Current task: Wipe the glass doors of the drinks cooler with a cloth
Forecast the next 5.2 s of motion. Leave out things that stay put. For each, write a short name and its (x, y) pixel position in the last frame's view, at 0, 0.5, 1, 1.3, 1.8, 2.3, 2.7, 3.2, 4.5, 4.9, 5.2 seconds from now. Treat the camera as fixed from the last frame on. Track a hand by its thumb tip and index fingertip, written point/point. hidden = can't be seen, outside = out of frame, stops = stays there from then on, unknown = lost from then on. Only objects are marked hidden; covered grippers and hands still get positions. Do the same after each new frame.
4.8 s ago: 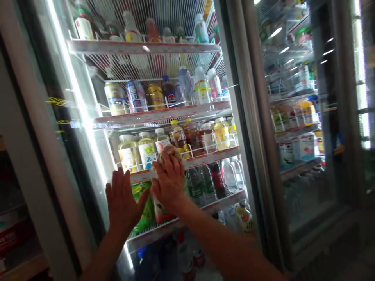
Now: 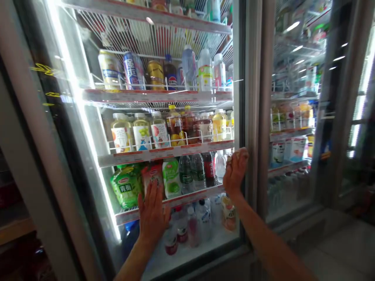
crumpled beige cloth: (241, 156) (209, 152) (187, 151) (202, 133) (173, 138) (145, 131) (116, 118) (193, 83) (200, 75) (155, 73) (168, 76)
left hand: (166, 201)/(163, 185) (155, 186)/(143, 171) (156, 180)/(148, 162) (154, 174)/(146, 157) (140, 167)/(129, 149) (107, 168)/(93, 149) (94, 154)/(73, 134) (100, 137)/(82, 118) (119, 108)/(106, 89) (103, 112)/(89, 92) (94, 116)/(79, 94)
right hand: (227, 167)/(231, 154) (207, 168)/(204, 155) (193, 163)/(187, 150) (198, 152)/(196, 137) (180, 151)/(173, 137) (147, 150)/(134, 137) (114, 144)/(99, 130) (172, 104)/(167, 85) (184, 95)/(181, 78) (150, 99)/(142, 77) (158, 102)/(150, 81)

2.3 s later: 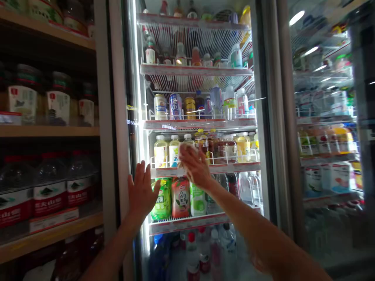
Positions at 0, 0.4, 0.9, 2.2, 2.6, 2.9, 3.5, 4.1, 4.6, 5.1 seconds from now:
crumpled beige cloth: (187, 151) (167, 141) (226, 116) (232, 109) (198, 109) (207, 111) (235, 134) (249, 146) (264, 162) (220, 179)
left hand: (158, 178)/(151, 163) (153, 167)/(142, 152) (158, 155)/(148, 140) (173, 134)/(165, 121) (163, 137)/(155, 123) (158, 140)/(150, 125) (194, 162)/(194, 146) (201, 176)/(200, 160) (203, 197)/(203, 180) (195, 207)/(196, 190)
right hand: (186, 166)/(179, 155) (164, 160)/(156, 149) (208, 131)/(206, 117) (218, 123)/(216, 112) (192, 127)/(189, 112) (198, 129)/(194, 115) (233, 146)/(230, 133) (236, 162)/(235, 149) (246, 173)/(248, 159) (222, 193)/(217, 180)

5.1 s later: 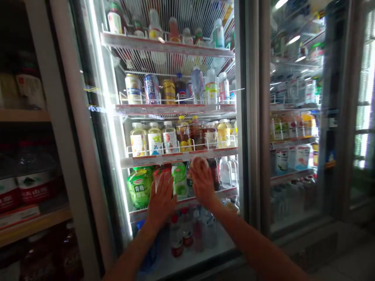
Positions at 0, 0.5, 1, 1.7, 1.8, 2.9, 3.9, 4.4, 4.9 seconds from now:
crumpled beige cloth: (199, 165) (201, 183) (223, 186) (174, 208) (173, 189) (118, 194) (152, 100) (178, 124) (215, 113)
left hand: (174, 193)/(173, 177) (176, 206)/(176, 189) (173, 217)/(174, 200) (151, 229)/(152, 210) (144, 226)/(143, 208) (101, 205)/(85, 188) (120, 149)/(108, 132) (153, 136)/(143, 119) (155, 134)/(147, 116)
right hand: (200, 178)/(195, 166) (207, 192)/(201, 181) (216, 199)/(214, 189) (177, 217)/(165, 209) (171, 207)/(161, 197) (126, 196)/(109, 191) (150, 127)/(142, 114) (184, 134)/(177, 122) (213, 124)/(209, 113)

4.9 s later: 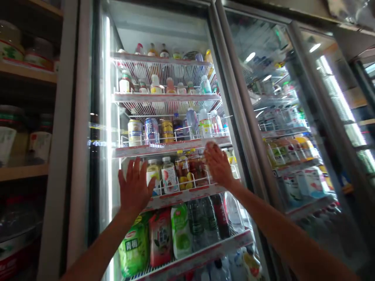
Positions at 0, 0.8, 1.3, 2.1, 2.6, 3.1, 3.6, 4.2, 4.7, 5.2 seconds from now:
crumpled beige cloth: (212, 148) (176, 142) (164, 133) (101, 168) (185, 132) (193, 147) (203, 188) (239, 187) (237, 202) (231, 228)
left hand: (154, 176)/(146, 159) (139, 160)/(129, 145) (123, 166)/(115, 151) (84, 172)/(74, 154) (136, 172)/(130, 156) (155, 181)/(149, 164) (183, 196)/(179, 178) (196, 229)/(196, 209) (189, 261)/(192, 238) (188, 278)/(189, 251)
right hand: (211, 159)/(206, 149) (181, 152)/(173, 140) (162, 148)/(154, 137) (114, 175)/(97, 170) (177, 152)/(170, 139) (192, 166)/(185, 154) (209, 193)/(200, 181) (231, 207)/(229, 192) (233, 224)/(233, 208) (230, 239)/(226, 224)

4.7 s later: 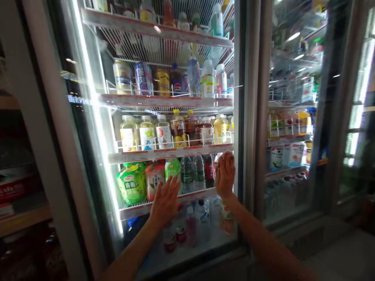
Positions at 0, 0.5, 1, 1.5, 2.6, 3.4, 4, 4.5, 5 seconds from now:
crumpled beige cloth: (226, 160) (216, 179) (175, 209) (171, 197) (184, 169) (147, 173) (151, 195) (117, 152) (165, 180)
left hand: (177, 198)/(181, 183) (176, 208)/(178, 192) (156, 218)/(159, 200) (146, 224)/(147, 204) (187, 186)/(187, 174) (148, 192)/(156, 181) (140, 200)/(154, 194) (129, 177)/(134, 165) (155, 183)/(166, 175)
right hand: (218, 176)/(220, 164) (214, 187)/(212, 175) (182, 208)/(168, 203) (174, 208)/(162, 202) (198, 177)/(196, 166) (199, 176)/(197, 164) (199, 177)/(196, 165) (203, 177)/(199, 165) (213, 179)/(208, 167)

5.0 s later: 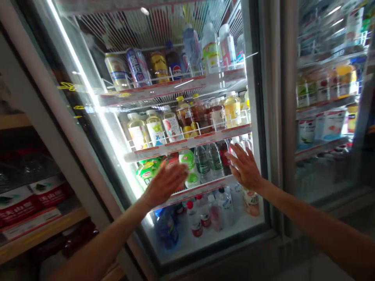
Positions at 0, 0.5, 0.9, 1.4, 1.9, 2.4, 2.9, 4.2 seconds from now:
crumpled beige cloth: (180, 173) (192, 148) (218, 139) (260, 146) (250, 153) (202, 110) (201, 157) (171, 101)
left hand: (170, 177)/(180, 168) (192, 172)/(204, 164) (216, 157)/(226, 147) (253, 156)/(265, 151) (239, 154)/(256, 149) (204, 137)/(214, 123) (187, 158)/(200, 149) (169, 113)/(175, 99)
right hand: (231, 165)/(224, 153) (243, 168)/(236, 156) (256, 165)/(252, 150) (290, 162)/(288, 145) (284, 158)/(281, 141) (253, 157)/(247, 140) (222, 155)/(215, 141) (227, 127)/(222, 112)

